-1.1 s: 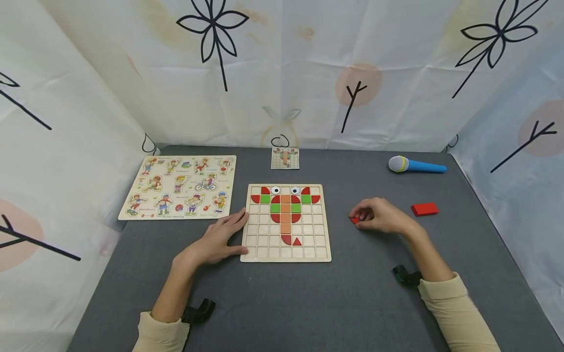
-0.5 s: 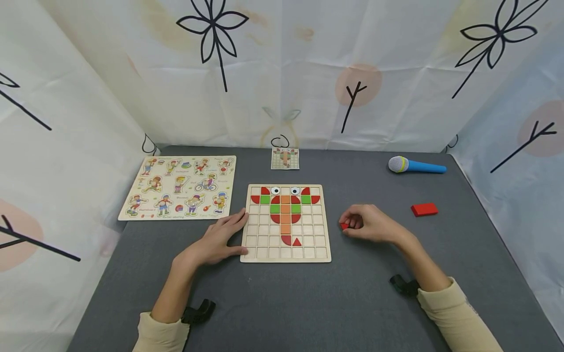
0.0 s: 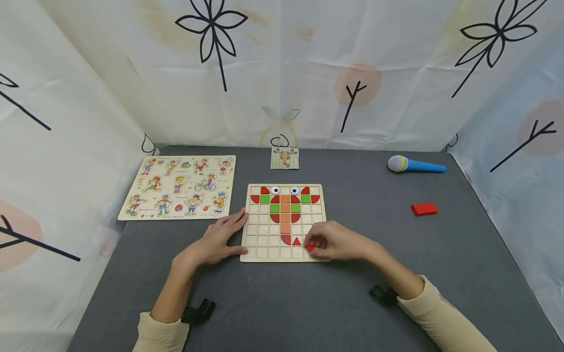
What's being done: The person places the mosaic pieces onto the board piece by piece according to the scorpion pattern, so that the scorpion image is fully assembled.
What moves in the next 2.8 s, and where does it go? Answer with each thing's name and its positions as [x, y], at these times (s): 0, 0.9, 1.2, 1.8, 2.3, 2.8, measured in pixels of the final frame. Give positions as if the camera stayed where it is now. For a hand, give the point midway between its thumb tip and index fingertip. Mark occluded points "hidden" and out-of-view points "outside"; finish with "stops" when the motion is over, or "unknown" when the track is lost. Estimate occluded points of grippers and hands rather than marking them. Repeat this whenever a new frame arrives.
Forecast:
red triangular mosaic piece: [310, 248] [297, 252] stops
left hand: [247, 232] [246, 232] [246, 233] [236, 203] [236, 205] [238, 207]
right hand: [308, 251] [294, 254] [303, 245] [347, 195] [320, 224] [297, 254]

